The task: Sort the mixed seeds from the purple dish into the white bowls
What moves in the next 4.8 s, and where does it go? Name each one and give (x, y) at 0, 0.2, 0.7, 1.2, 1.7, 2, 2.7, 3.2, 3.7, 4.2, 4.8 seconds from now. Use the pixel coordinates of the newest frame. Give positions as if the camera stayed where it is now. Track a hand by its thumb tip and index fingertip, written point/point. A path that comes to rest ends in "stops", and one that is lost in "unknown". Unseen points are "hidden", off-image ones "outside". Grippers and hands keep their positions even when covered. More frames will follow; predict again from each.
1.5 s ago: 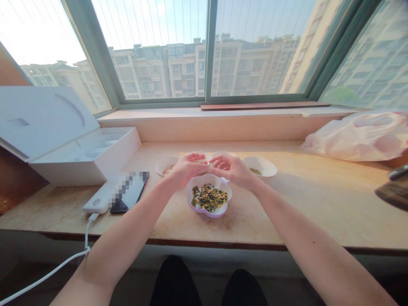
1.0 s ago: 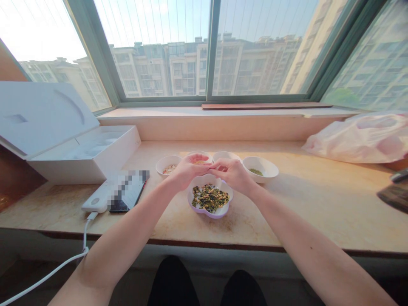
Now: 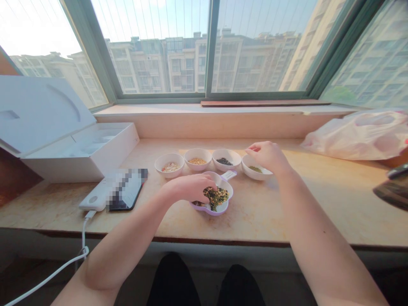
left hand: (207, 202)/(216, 197) (204, 192)/(215, 198) (202, 190)/(219, 195) (203, 188)/(221, 193) (204, 186)/(221, 189) (211, 178)/(217, 167) (209, 182)/(210, 179) (205, 190)/(214, 190) (215, 172)/(216, 160) (205, 163)/(203, 148) (195, 158)/(204, 154)
right hand: (247, 152)/(247, 154) (252, 156)/(250, 158) (255, 164)/(253, 164) (253, 167)/(251, 166) (246, 157)/(245, 157) (219, 171)/(219, 171) (217, 164)/(215, 166) (235, 154)/(227, 153) (228, 156)/(225, 155) (222, 157)/(219, 156) (204, 192)/(200, 190)

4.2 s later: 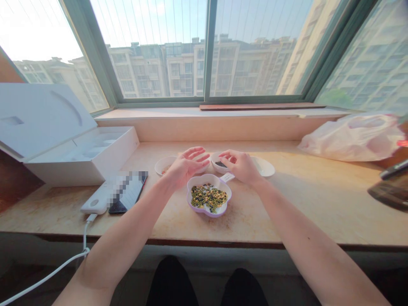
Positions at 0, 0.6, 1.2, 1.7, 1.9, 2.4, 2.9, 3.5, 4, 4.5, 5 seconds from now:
left hand: (204, 166)/(202, 152) (194, 161)/(203, 157) (199, 164)/(207, 160) (201, 167)/(209, 166) (201, 166)/(208, 167) (202, 170)/(202, 177) (209, 190)/(210, 192) (213, 201)/(220, 203) (207, 193)/(223, 198) (215, 178)/(219, 165) (209, 170)/(209, 156)
right hand: (221, 160)/(218, 159) (204, 194)/(200, 193) (199, 203)/(196, 205) (205, 199)/(201, 204) (202, 193)/(201, 195) (206, 171)/(206, 171) (218, 159)/(218, 158) (224, 160)/(220, 156) (221, 161)/(218, 158) (220, 160)/(217, 157) (211, 167)/(209, 168)

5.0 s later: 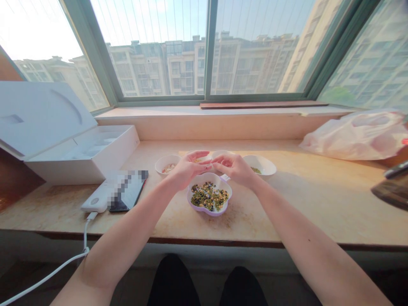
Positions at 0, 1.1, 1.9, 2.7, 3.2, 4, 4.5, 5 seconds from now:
left hand: (209, 169)/(209, 154) (214, 206)/(215, 198) (209, 192)/(217, 199) (206, 188)/(224, 190) (208, 189)/(224, 187) (215, 172)/(223, 166) (209, 185)/(214, 183) (208, 206)/(213, 198)
right hand: (212, 166)/(209, 167) (227, 158)/(223, 157) (223, 160)/(220, 157) (222, 160)/(219, 157) (221, 160)/(218, 158) (212, 174)/(218, 181) (225, 157)/(225, 159) (258, 166)/(258, 169)

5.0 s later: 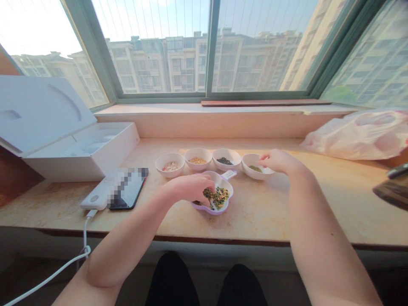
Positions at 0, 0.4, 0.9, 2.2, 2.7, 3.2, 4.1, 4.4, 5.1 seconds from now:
left hand: (208, 204)/(213, 196) (203, 191)/(211, 198) (207, 188)/(216, 194) (208, 181)/(213, 180) (209, 193)/(212, 193) (205, 191)/(211, 197) (206, 174)/(215, 173) (209, 170)/(216, 170) (207, 197)/(210, 193)
right hand: (259, 165)/(259, 168) (260, 166)/(256, 166) (257, 166)/(253, 163) (227, 157)/(228, 158) (254, 155)/(251, 156) (254, 162)/(251, 161) (233, 155)/(231, 157) (212, 170)/(216, 179) (227, 157)/(223, 157)

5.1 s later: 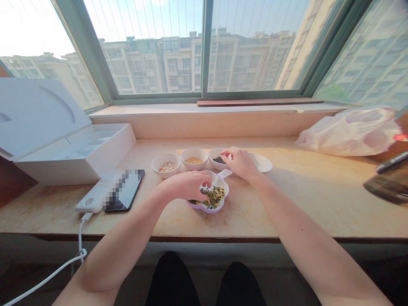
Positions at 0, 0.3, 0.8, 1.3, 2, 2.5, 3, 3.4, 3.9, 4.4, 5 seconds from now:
left hand: (204, 197)/(207, 193) (203, 205)/(202, 200) (203, 200)/(197, 203) (208, 188)/(202, 192) (211, 161)/(206, 168) (204, 170)/(206, 177) (195, 198)/(202, 195) (193, 192)/(203, 195) (193, 188)/(211, 190) (201, 179)/(215, 173) (207, 166)/(205, 155)
right hand: (223, 156)/(219, 156) (224, 156)/(222, 157) (223, 157)/(222, 155) (223, 155)/(222, 153) (203, 166)/(205, 166) (218, 155)/(217, 156) (250, 162)/(249, 162) (256, 165)/(252, 163) (252, 161)/(249, 159) (241, 151)/(238, 153) (203, 169)/(207, 166)

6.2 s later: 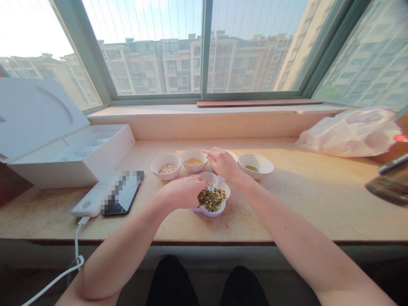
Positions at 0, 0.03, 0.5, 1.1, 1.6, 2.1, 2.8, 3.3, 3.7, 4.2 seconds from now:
left hand: (196, 199)/(201, 197) (196, 198)/(202, 197) (198, 184)/(208, 189) (188, 176)/(191, 183) (187, 181)/(191, 188) (189, 182)/(190, 191) (187, 178)/(191, 185) (198, 186)/(196, 191) stops
right hand: (209, 156)/(201, 153) (210, 156)/(202, 152) (215, 160)/(208, 159) (211, 174)/(210, 176) (212, 179)/(209, 186) (213, 183)/(214, 191) (211, 176)/(206, 181) (205, 192)/(205, 188) (207, 188)/(207, 190) (208, 187)/(202, 191)

